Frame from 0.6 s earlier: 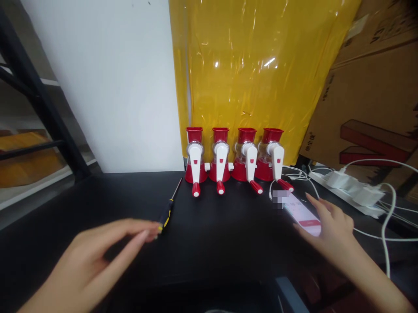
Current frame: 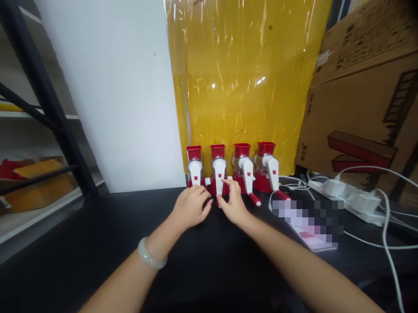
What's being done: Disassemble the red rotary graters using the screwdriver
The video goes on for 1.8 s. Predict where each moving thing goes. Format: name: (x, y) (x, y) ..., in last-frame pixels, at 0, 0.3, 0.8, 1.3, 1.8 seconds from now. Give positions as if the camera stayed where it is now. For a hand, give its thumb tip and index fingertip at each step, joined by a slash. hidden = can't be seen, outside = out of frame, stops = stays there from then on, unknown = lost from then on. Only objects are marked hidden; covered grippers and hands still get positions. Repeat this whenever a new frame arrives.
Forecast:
red grater base with white knob: (193, 184) (193, 184) (193, 184) (193, 184) (202, 191)
white crank handle with red grip: (195, 175) (195, 175) (195, 175) (195, 175) (197, 183)
left hand: (212, 203)/(210, 202) (211, 210)/(211, 194) (206, 214)/(207, 192) (193, 204)/(198, 199) (192, 202)/(202, 196)
right hand: (218, 196)/(220, 181) (216, 204)/(216, 188) (220, 203)/(221, 188) (220, 203)/(221, 190) (222, 198)/(222, 192)

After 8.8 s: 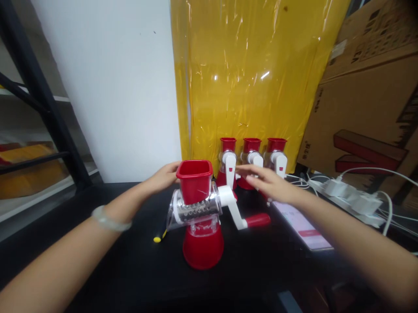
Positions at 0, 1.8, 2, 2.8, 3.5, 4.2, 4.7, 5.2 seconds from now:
red grater base with white knob: (203, 246) (195, 219) (197, 220) (200, 220) (200, 221) (200, 222) (199, 221) (164, 196)
clear plastic grater housing: (197, 207) (204, 182) (203, 182) (204, 185) (204, 187) (204, 185) (201, 179) (143, 155)
red food pusher: (195, 178) (202, 163) (202, 162) (204, 163) (205, 165) (203, 163) (216, 128) (192, 166)
white crank handle with red grip: (236, 212) (172, 209) (173, 208) (171, 205) (178, 185) (178, 184) (171, 189) (124, 190)
perforated metal grating drum: (196, 210) (207, 183) (206, 182) (205, 186) (205, 188) (205, 187) (200, 182) (144, 157)
right hand: (244, 177)/(236, 167) (179, 228)/(180, 203) (200, 203)/(200, 197) unknown

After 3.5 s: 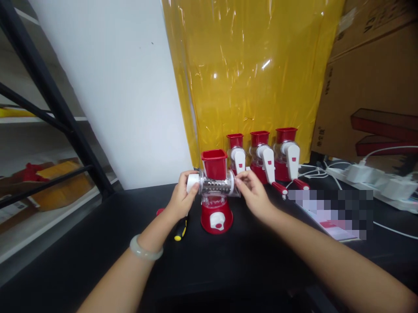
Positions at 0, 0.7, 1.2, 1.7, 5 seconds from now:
red grater base with white knob: (216, 218) (216, 219) (215, 218) (180, 197) (210, 216)
clear plastic grater housing: (216, 185) (216, 183) (211, 178) (156, 160) (212, 178)
red food pusher: (214, 163) (212, 162) (221, 126) (202, 166) (190, 176)
white crank handle with red grip: (191, 185) (191, 185) (184, 189) (143, 193) (184, 203)
perforated metal grating drum: (217, 186) (217, 185) (212, 180) (157, 162) hidden
left hand: (198, 183)/(196, 175) (197, 183)/(196, 176) (188, 178)/(189, 176) (133, 162)/(142, 167) (192, 177)/(190, 176)
right hand: (234, 182)/(236, 180) (208, 164)/(209, 145) (219, 120)/(229, 129) (203, 164)/(204, 165) unknown

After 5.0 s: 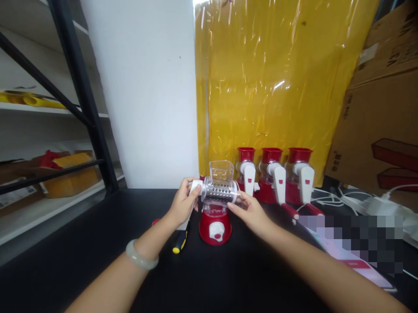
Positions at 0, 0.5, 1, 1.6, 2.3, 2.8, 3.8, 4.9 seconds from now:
white crank handle with red grip: (188, 210) (186, 210) (167, 195) (174, 202) (174, 202) (178, 205) (181, 207) (177, 212)
perforated metal grating drum: hidden (221, 191) (223, 192) (224, 194) (230, 193) (246, 188) (252, 190) (257, 186)
left hand: (201, 185)/(198, 183) (199, 183)/(200, 185) (168, 167)/(181, 173) (179, 174)/(194, 180) (185, 176)/(186, 184) (191, 182)/(185, 182) (190, 196)/(185, 187) (188, 207)/(187, 196)

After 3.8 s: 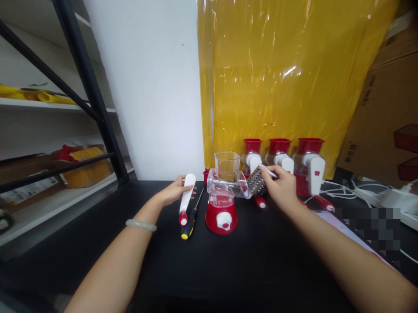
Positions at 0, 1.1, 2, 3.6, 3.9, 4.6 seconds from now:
perforated metal grating drum: (257, 181) (263, 177) (220, 152) hidden (226, 177) (226, 177)
left hand: (195, 187)/(190, 179) (194, 198)/(192, 188) unknown
right hand: (260, 168)/(261, 173) (271, 161)/(267, 158) (218, 141)/(224, 143) unknown

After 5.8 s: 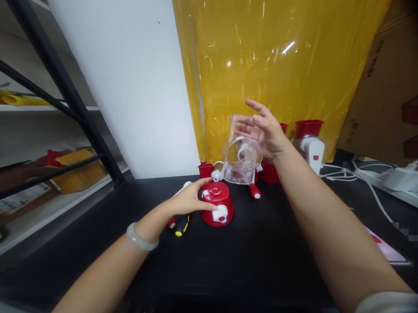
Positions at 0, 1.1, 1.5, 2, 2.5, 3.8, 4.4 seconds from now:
red grater base with white knob: (217, 205) (162, 177) (162, 177) (158, 178) stops
clear plastic grater housing: (242, 155) (224, 183) (223, 184) (221, 186) (223, 186) (223, 180) (223, 180)
white crank handle with red grip: (183, 190) (183, 190) (183, 190) (178, 198) (179, 197) (176, 200) (176, 199)
left hand: (216, 208)/(215, 178) (167, 170)/(150, 168) (170, 167)/(148, 163) (188, 192)/(184, 184) (187, 196)/(186, 190) (186, 189)/(182, 191) (187, 189)/(182, 189)
right hand: (249, 115)/(243, 99) (221, 175)/(210, 153) (222, 177)/(210, 156) (215, 176)/(211, 159) (215, 176)/(214, 159) (340, 132)/(337, 132) (314, 201)/(332, 195)

